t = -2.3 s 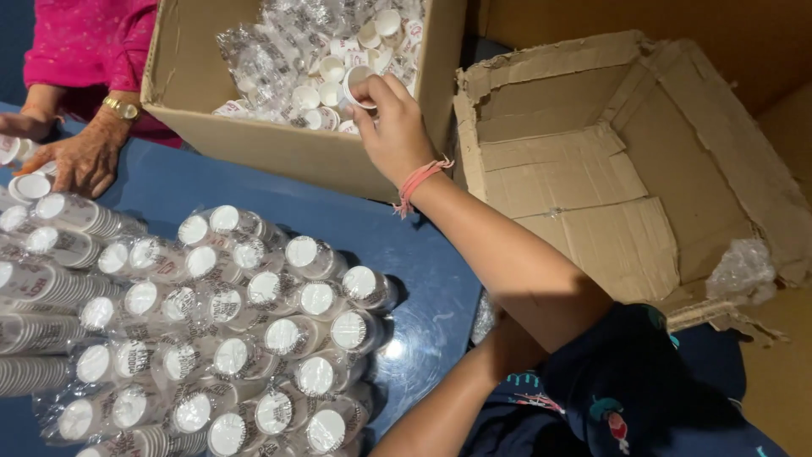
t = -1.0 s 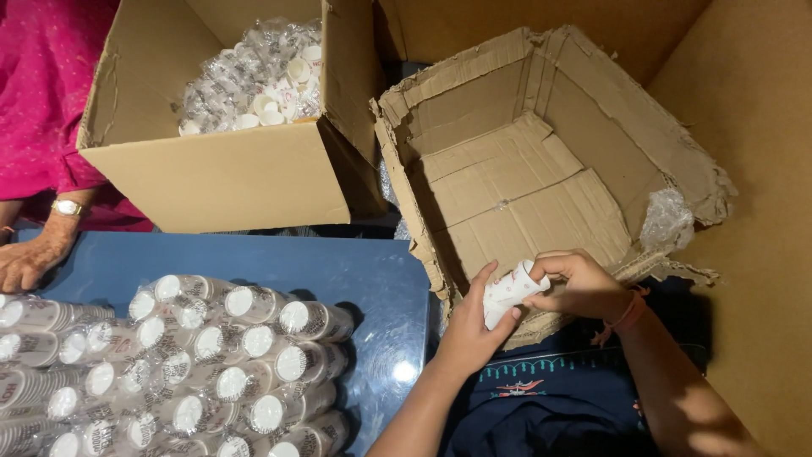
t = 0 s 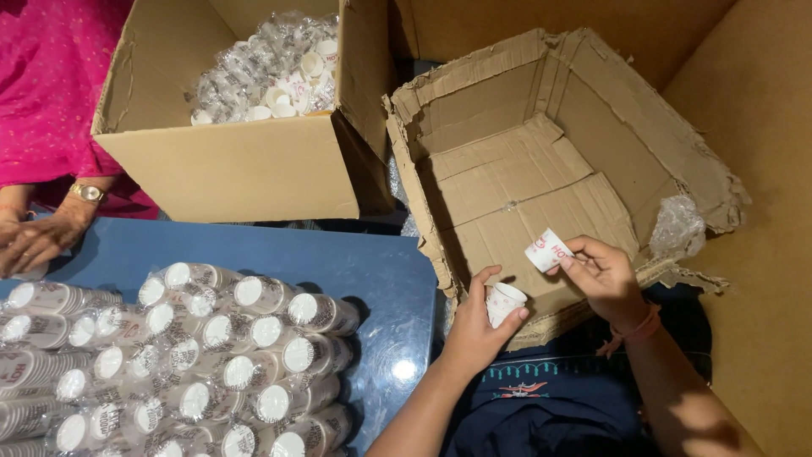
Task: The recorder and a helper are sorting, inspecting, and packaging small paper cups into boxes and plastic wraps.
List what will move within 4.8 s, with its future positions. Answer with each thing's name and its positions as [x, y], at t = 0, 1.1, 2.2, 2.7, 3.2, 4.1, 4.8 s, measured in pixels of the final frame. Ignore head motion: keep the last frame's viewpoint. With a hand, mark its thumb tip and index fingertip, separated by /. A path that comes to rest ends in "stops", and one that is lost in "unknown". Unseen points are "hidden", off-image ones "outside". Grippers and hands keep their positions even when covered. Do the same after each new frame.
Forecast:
stack of white paper cups: [504, 303] [488, 283] [527, 276] [523, 290] [518, 298] [526, 298] [514, 301]
left hand: [524, 312]/[497, 268] [501, 292]/[479, 258] [509, 301]/[502, 304] [514, 306]/[513, 305] [512, 304]/[506, 309] [512, 305]/[487, 294] [511, 311]/[497, 281]
right hand: [557, 267]/[548, 260] [504, 317]/[502, 265] [526, 306]/[524, 266] [519, 317]/[507, 285] [512, 312]/[498, 283] stops

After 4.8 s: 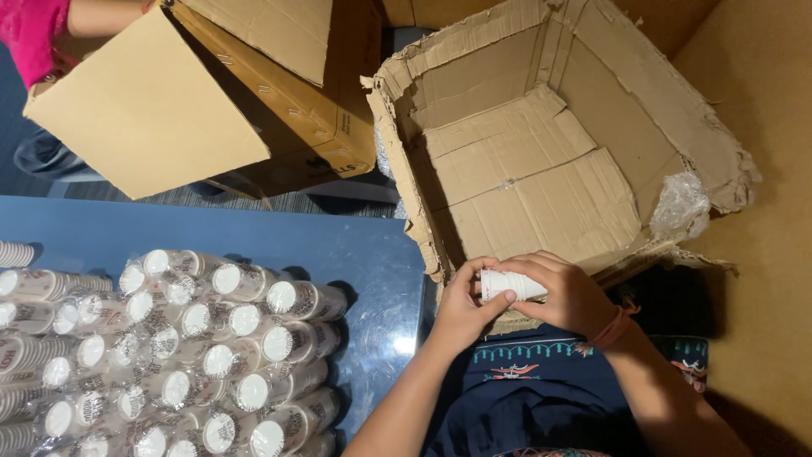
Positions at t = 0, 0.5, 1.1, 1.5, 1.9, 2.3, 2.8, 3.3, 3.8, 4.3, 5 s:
stack of white paper cups: [513, 286] [509, 287] [514, 289] [514, 287] [516, 285] [518, 288] [513, 288] [511, 281] [492, 244] [487, 246] [467, 240]
left hand: [510, 295]/[496, 263] [500, 292]/[491, 261] [515, 300]/[500, 262] [513, 298]/[502, 267] [509, 296]/[495, 269] [517, 300]/[502, 263] [523, 307]/[500, 254] [521, 301]/[503, 256] [489, 244]/[488, 234] [470, 229]/[491, 233] [447, 237]/[468, 236]
right hand: [512, 303]/[500, 263] [519, 306]/[505, 274] [517, 307]/[502, 277] [513, 304]/[504, 277] [521, 303]/[511, 274] [520, 304]/[506, 276] [517, 308]/[497, 273] [528, 318]/[519, 271] [512, 302]/[512, 281] [509, 281]/[509, 276] [496, 265]/[494, 263]

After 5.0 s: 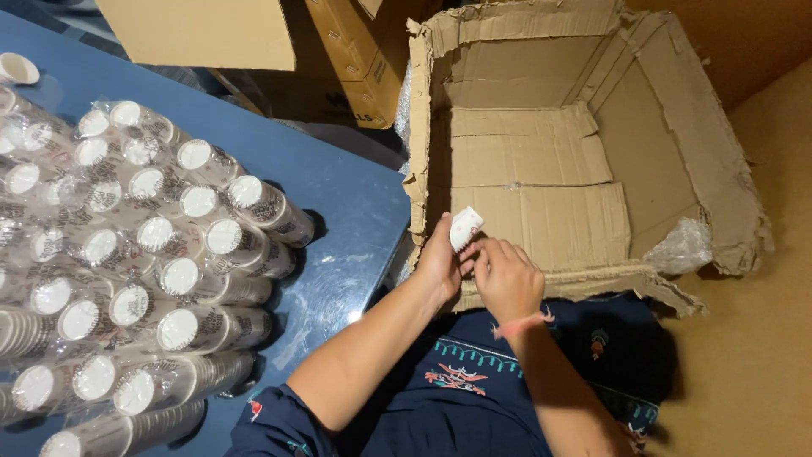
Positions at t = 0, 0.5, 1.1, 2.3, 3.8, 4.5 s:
stack of white paper cups: [464, 228] [484, 242] [499, 230] [512, 229] [515, 237] [515, 237]
left hand: [446, 219]/[467, 226] [471, 233]/[472, 235] [483, 229]/[481, 219] [491, 231]/[485, 213] [494, 238]/[488, 222] [495, 240]/[489, 226]
right hand: [484, 254]/[483, 253] [503, 258]/[509, 215] [515, 244]/[509, 215] [510, 245]/[511, 208] [513, 252]/[511, 221] [511, 254]/[510, 221]

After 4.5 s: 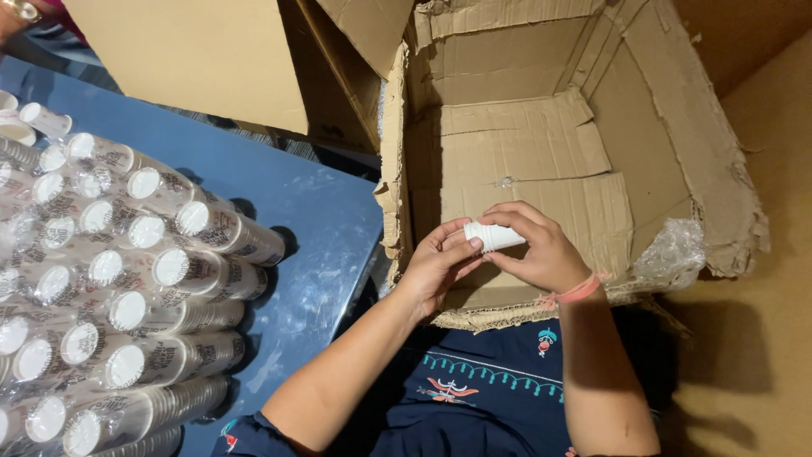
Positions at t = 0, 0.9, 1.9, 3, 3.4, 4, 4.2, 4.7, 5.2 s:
stack of white paper cups: [495, 236] [500, 235] [500, 241] [526, 218] [527, 217] [514, 226] [505, 236] [509, 229] [507, 237]
white paper cup with red print: hidden hidden hidden [446, 227] [449, 207] [463, 259] [472, 277] stops
left hand: [475, 241]/[471, 224] [481, 242]/[475, 222] [488, 251]/[479, 228] [449, 243]/[444, 209] [427, 201]/[449, 206] [464, 218]/[457, 192] [485, 246]/[469, 200] [477, 239]/[467, 202] [481, 250]/[480, 213]
right hand: [489, 256]/[485, 221] [492, 255]/[490, 221] [489, 263]/[484, 227] [502, 238]/[510, 200] [501, 235]/[510, 197] [495, 243]/[499, 205] [496, 252]/[491, 216] [498, 244]/[502, 207] [498, 250]/[496, 219]

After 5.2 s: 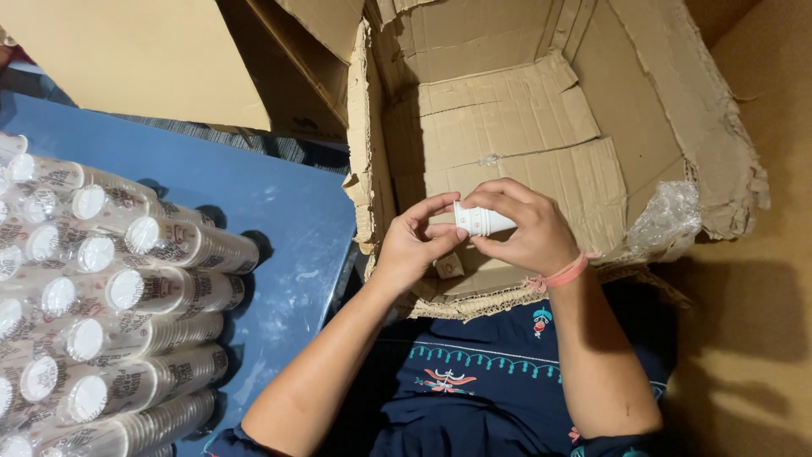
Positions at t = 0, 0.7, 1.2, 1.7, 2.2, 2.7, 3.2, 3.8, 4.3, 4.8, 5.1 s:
stack of white paper cups: [485, 220] [491, 226] [513, 195] [480, 215] [509, 187] [487, 208] [484, 216] [507, 192] [509, 204] [549, 160] [556, 170]
white paper cup with red print: hidden hidden [440, 184] [442, 203] [444, 221] stops
white paper cup with red print: hidden hidden hidden hidden [434, 191] [536, 107] stops
white paper cup with red print: hidden hidden hidden hidden hidden hidden hidden [444, 195] [513, 103] stops
left hand: [460, 236]/[457, 196] [477, 249]/[463, 193] [452, 212]/[422, 168] [472, 234]/[467, 226] [435, 201]/[425, 183] [465, 230]/[461, 208] [464, 237]/[461, 228] [426, 198]/[378, 156] [436, 203]/[415, 166] stops
right hand: [476, 235]/[470, 202] [477, 245]/[470, 208] [486, 217]/[503, 171] [473, 235]/[462, 194] [483, 214]/[492, 164] [478, 228]/[475, 185] [477, 236]/[468, 195] [488, 210]/[503, 165] [504, 196]/[501, 174] [584, 176]/[651, 138] [547, 183]/[570, 143]

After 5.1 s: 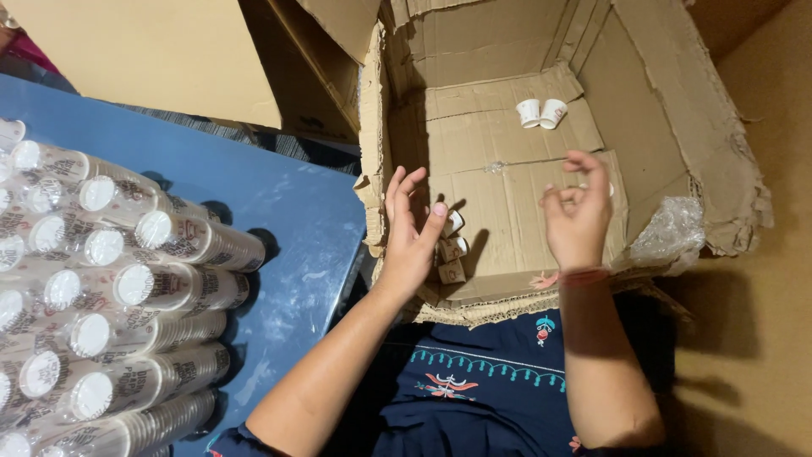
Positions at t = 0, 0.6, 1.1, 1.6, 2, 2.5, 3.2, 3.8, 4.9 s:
stack of white paper cups: [562, 178] [577, 197] stops
white paper cup with red print: [452, 272] [452, 272] [452, 272] [452, 272] [452, 272] [452, 272] [452, 272] [452, 272] [454, 192]
white paper cup with red print: [454, 248] [454, 248] [454, 248] [454, 248] [454, 248] [454, 248] [454, 248] [461, 267] [410, 205]
white paper cup with red print: [452, 222] [452, 222] [452, 222] [462, 264] [470, 276] [463, 181] [422, 194] [417, 197] [427, 210]
left hand: [443, 205]/[424, 172] [459, 276]/[454, 245] [453, 286]/[446, 281] [459, 299]/[451, 289] [461, 307]/[446, 297] [466, 297]/[446, 281] [434, 187]/[414, 176] [439, 198]/[426, 191] [449, 203]/[424, 182]
right hand: [555, 189]/[580, 151] [486, 274]/[487, 242] [440, 236]/[419, 194] [432, 269]/[432, 248] [436, 286]/[434, 269] [454, 198]/[452, 169] [439, 165]/[425, 190] [452, 250]/[466, 227] [433, 188]/[431, 178]

